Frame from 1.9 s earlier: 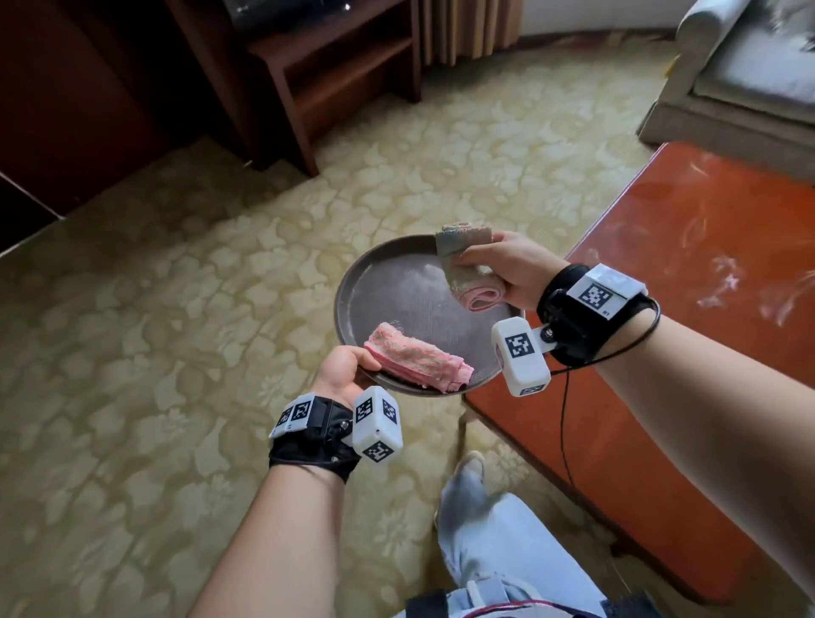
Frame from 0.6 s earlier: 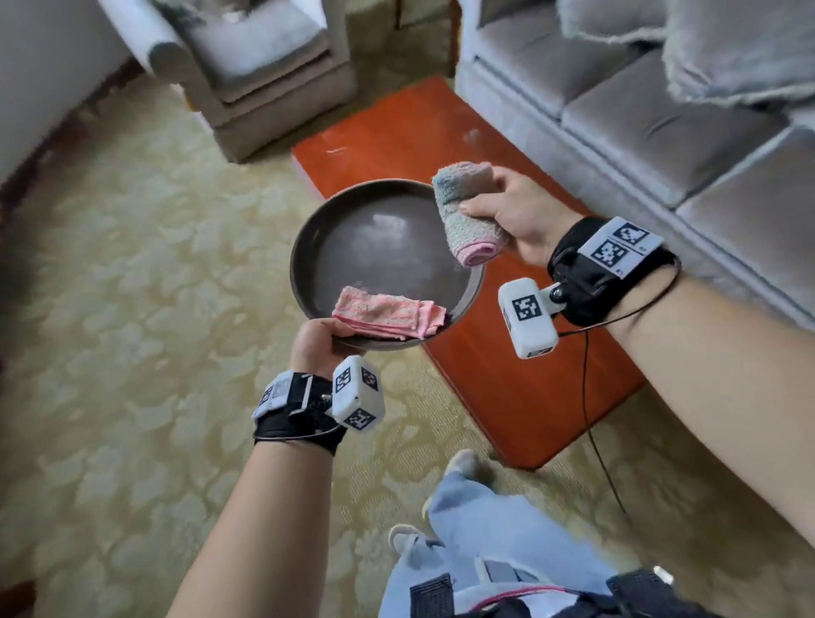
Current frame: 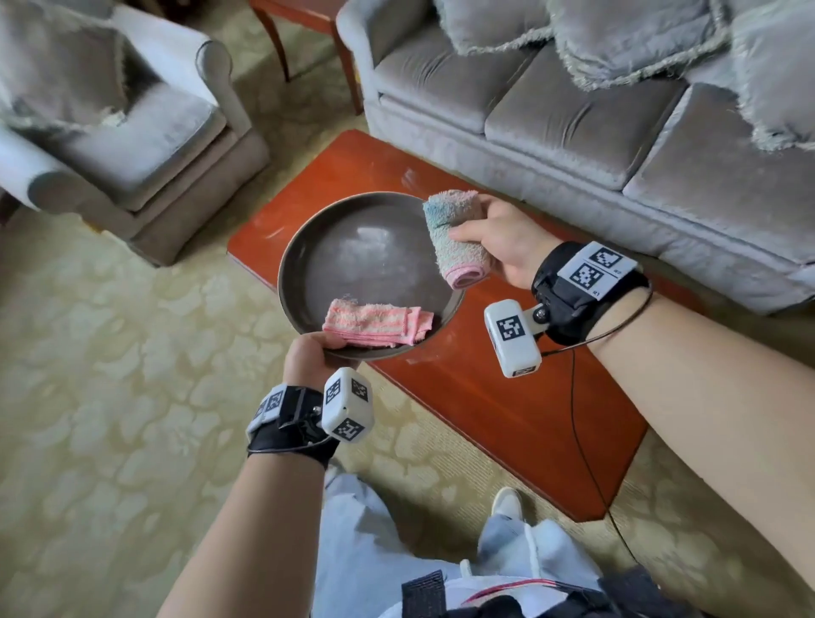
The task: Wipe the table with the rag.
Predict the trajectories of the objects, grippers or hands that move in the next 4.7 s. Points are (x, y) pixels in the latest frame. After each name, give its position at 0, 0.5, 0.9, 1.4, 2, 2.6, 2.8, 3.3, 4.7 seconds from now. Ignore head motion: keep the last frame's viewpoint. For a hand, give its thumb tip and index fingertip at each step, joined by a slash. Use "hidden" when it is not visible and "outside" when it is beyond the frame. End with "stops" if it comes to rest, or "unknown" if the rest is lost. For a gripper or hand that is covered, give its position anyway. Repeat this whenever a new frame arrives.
round dark gray tray: (372, 274) (336, 203) (367, 230) (405, 254) (459, 246) (461, 247) (459, 245) (447, 237) (419, 223)
folded pink striped cloth: (376, 324) (329, 246) (355, 269) (391, 286) (445, 277) (448, 275) (445, 274) (434, 265) (412, 251)
rolled gray rag with pink trim: (457, 238) (404, 231) (442, 301) (467, 345) (537, 350) (544, 339) (535, 342) (528, 327) (487, 299)
left hand: (343, 354)/(347, 332) (299, 257)/(307, 246) (329, 278)/(339, 265) (367, 292)/(383, 279) (424, 280)/(437, 270) (427, 277)/(441, 269) (425, 274)/(437, 267) (415, 266)/(426, 259) (393, 257)/(403, 247)
right hand: (448, 237)/(449, 210) (395, 224)/(408, 212) (435, 296)/(447, 293) (473, 335)/(469, 339) (532, 344)/(538, 347) (547, 344)/(556, 337) (536, 347)/(544, 342) (524, 326)/(536, 331) (491, 296)/(493, 296)

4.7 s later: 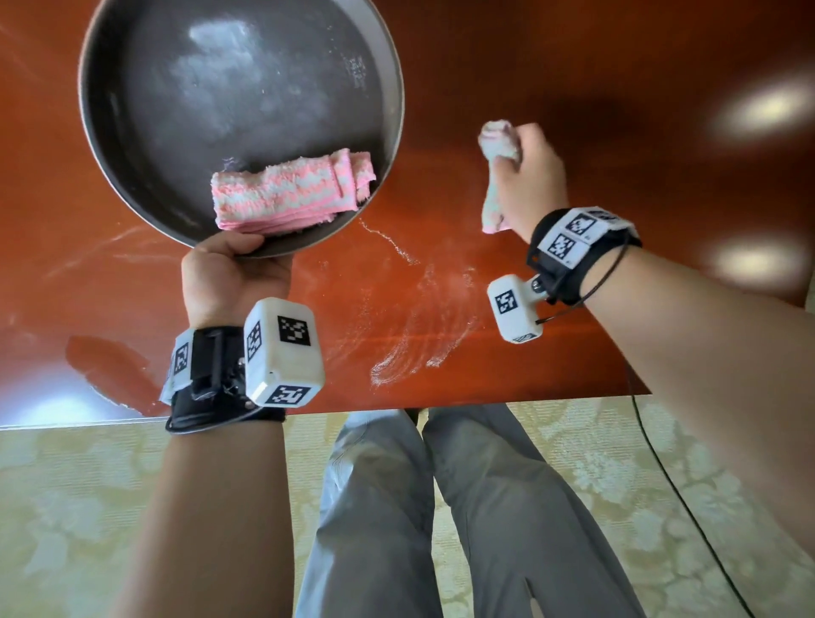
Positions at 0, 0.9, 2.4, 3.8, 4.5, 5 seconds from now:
round dark gray tray: (241, 99) (239, 104) (454, 207) (370, 176) (357, 154) (396, 166)
folded pink striped cloth: (292, 192) (288, 196) (433, 285) (366, 264) (363, 239) (394, 253)
rolled gray rag with pink trim: (498, 168) (462, 212) (520, 381) (431, 291) (442, 273) (482, 326)
left hand: (265, 247)/(258, 195) (260, 248)/(256, 193) (385, 318)/(408, 266) (326, 301)/(340, 248) (321, 281)/(333, 232) (351, 295)/(367, 246)
right hand: (508, 158)/(505, 150) (475, 236)/(470, 211) (530, 385)/(529, 373) (439, 302)/(438, 281) (457, 297)/(447, 264) (493, 336)/(494, 314)

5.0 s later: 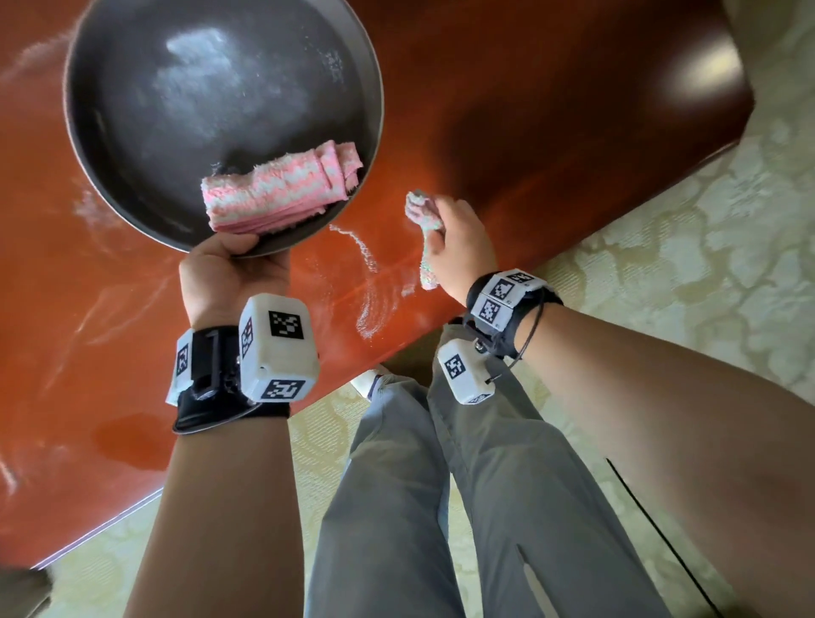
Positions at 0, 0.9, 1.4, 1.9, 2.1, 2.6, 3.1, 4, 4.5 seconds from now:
round dark gray tray: (223, 102) (163, 181) (85, 208) (78, 191) (92, 169) (45, 197) outside outside outside
folded pink striped cloth: (280, 190) (229, 248) (167, 271) (161, 260) (176, 246) (132, 263) (81, 310) (87, 226) (63, 273)
rolled gray rag with pink trim: (425, 229) (422, 260) (325, 277) (368, 236) (413, 216) (357, 209) (231, 269) (321, 126) (242, 206)
left hand: (262, 247)/(255, 197) (214, 304)/(206, 259) (151, 329)/(141, 286) (146, 320)/(132, 274) (157, 304)/(148, 256) (114, 319)/(107, 273) (71, 370)/(54, 330) (100, 288)/(69, 253) (73, 333)/(49, 306)
right hand: (439, 232)/(431, 213) (428, 298)/(432, 250) (330, 317)/(331, 269) (376, 244)/(373, 219) (420, 223)/(419, 199) (371, 251)/(368, 196) (261, 285)/(230, 247) (344, 154)/(327, 110) (278, 227)/(244, 193)

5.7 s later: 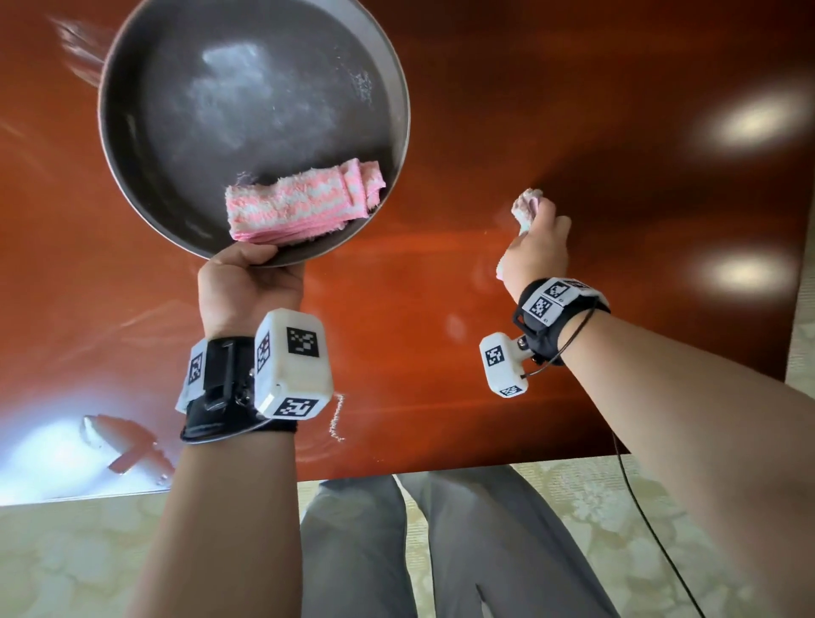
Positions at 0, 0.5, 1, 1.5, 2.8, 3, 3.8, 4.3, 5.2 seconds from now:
round dark gray tray: (253, 117) (173, 116) (46, 174) (8, 230) outside outside outside outside outside
folded pink striped cloth: (303, 204) (240, 197) (140, 240) (113, 282) (42, 380) (50, 389) (13, 414) outside outside
rolled gray rag with pink trim: (523, 217) (434, 199) (298, 232) (257, 295) (226, 323) (224, 365) (213, 270) (187, 373) (121, 319)
left hand: (280, 258)/(269, 210) (223, 253)/(209, 210) (133, 298)/(112, 257) (112, 343)/(91, 309) (59, 435)/(29, 415) (63, 444)/(35, 422) (37, 465)/(0, 441) (13, 514)/outside outside
right hand: (528, 239)/(537, 204) (443, 236)/(444, 186) (328, 257)/(302, 221) (289, 296)/(257, 284) (259, 321)/(229, 314) (251, 356)/(224, 359) (243, 278)/(213, 261) (217, 360)/(189, 372) (152, 310)/(117, 309)

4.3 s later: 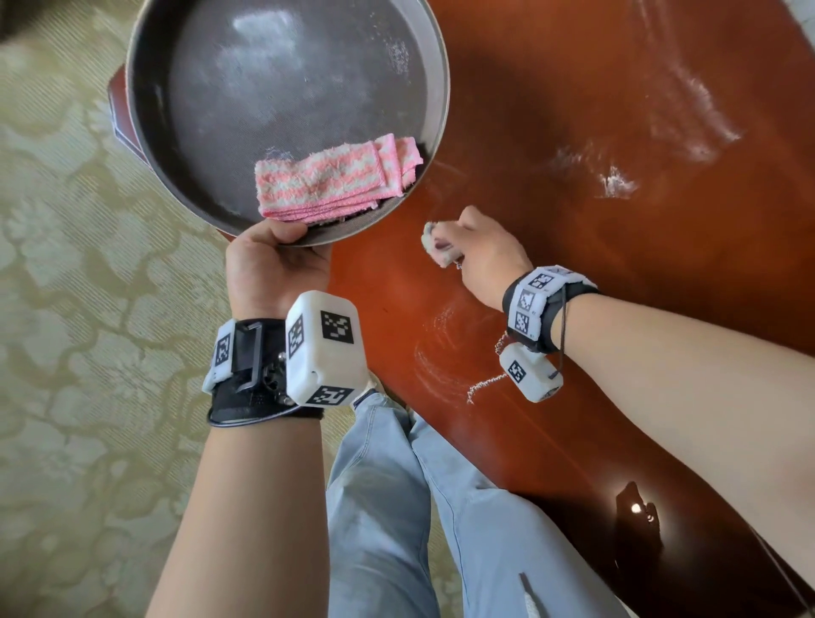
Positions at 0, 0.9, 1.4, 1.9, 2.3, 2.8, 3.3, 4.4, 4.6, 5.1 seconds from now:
round dark gray tray: (288, 88) (211, 105) (197, 109) (211, 140) (151, 183) (139, 195) (192, 143) (327, 69) (327, 60) (290, 87)
folded pink striped cloth: (336, 180) (275, 189) (264, 194) (275, 220) (224, 250) (212, 259) (260, 227) (367, 165) (367, 159) (337, 182)
rolled gray rag with pink trim: (439, 245) (445, 157) (407, 226) (412, 262) (431, 188) (390, 242) (421, 331) (491, 195) (461, 250) (487, 185)
left hand: (311, 235)/(303, 193) (256, 246)/(247, 203) (243, 253)/(233, 210) (255, 279)/(244, 236) (212, 307)/(201, 269) (198, 318)/(189, 272) (239, 289)/(228, 244) (337, 218)/(332, 175) (336, 215)/(332, 169) (308, 235)/(303, 189)
right hand: (472, 260)/(445, 247) (479, 177)/(451, 146) (429, 227)/(408, 223) (446, 262)/(414, 261) (460, 193)/(440, 185) (412, 244)/(391, 239) (444, 325)/(412, 334) (520, 215)/(495, 197) (486, 250)/(467, 253) (518, 195)/(493, 185)

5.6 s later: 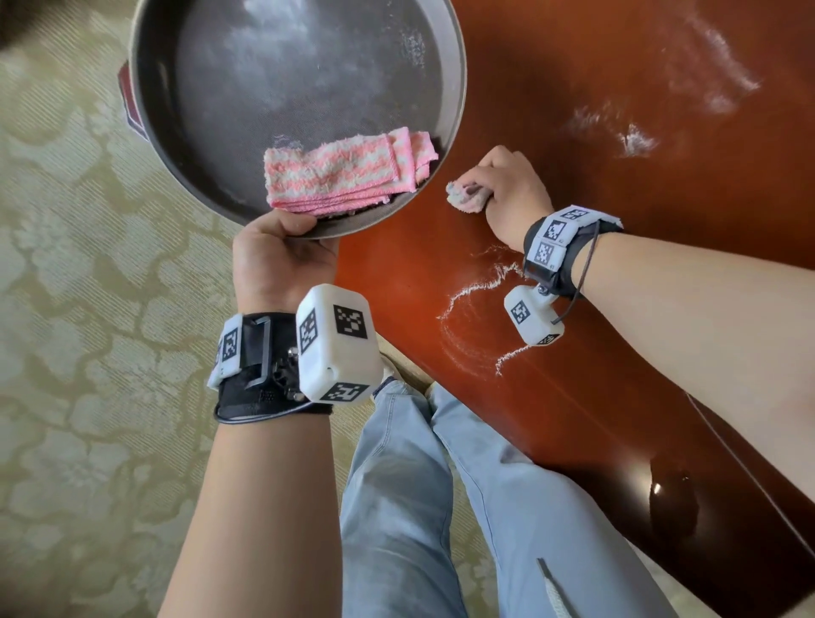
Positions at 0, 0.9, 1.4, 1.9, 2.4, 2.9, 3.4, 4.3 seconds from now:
round dark gray tray: (297, 74) (420, 145) (556, 131) (491, 152) (447, 148) (461, 169) (408, 180) (310, 230)
folded pink striped cloth: (349, 172) (436, 240) (559, 226) (511, 237) (478, 237) (490, 248) (449, 254) (369, 292)
rolled gray rag with pink trim: (467, 195) (503, 271) (678, 223) (603, 219) (501, 292) (603, 189) (524, 228) (513, 180)
left hand: (318, 228)/(314, 187) (393, 285)/(394, 247) (521, 277)/(513, 242) (482, 290)/(474, 249) (452, 295)/(440, 250) (463, 303)/(452, 264) (428, 309)/(417, 272) (356, 350)/(343, 305)
right hand: (500, 199)/(469, 195) (525, 277)/(497, 271) (690, 231)/(684, 209) (615, 245)/(618, 211) (528, 304)/(507, 282) (618, 211)/(607, 188) (554, 246)/(531, 221) (545, 200)/(522, 177)

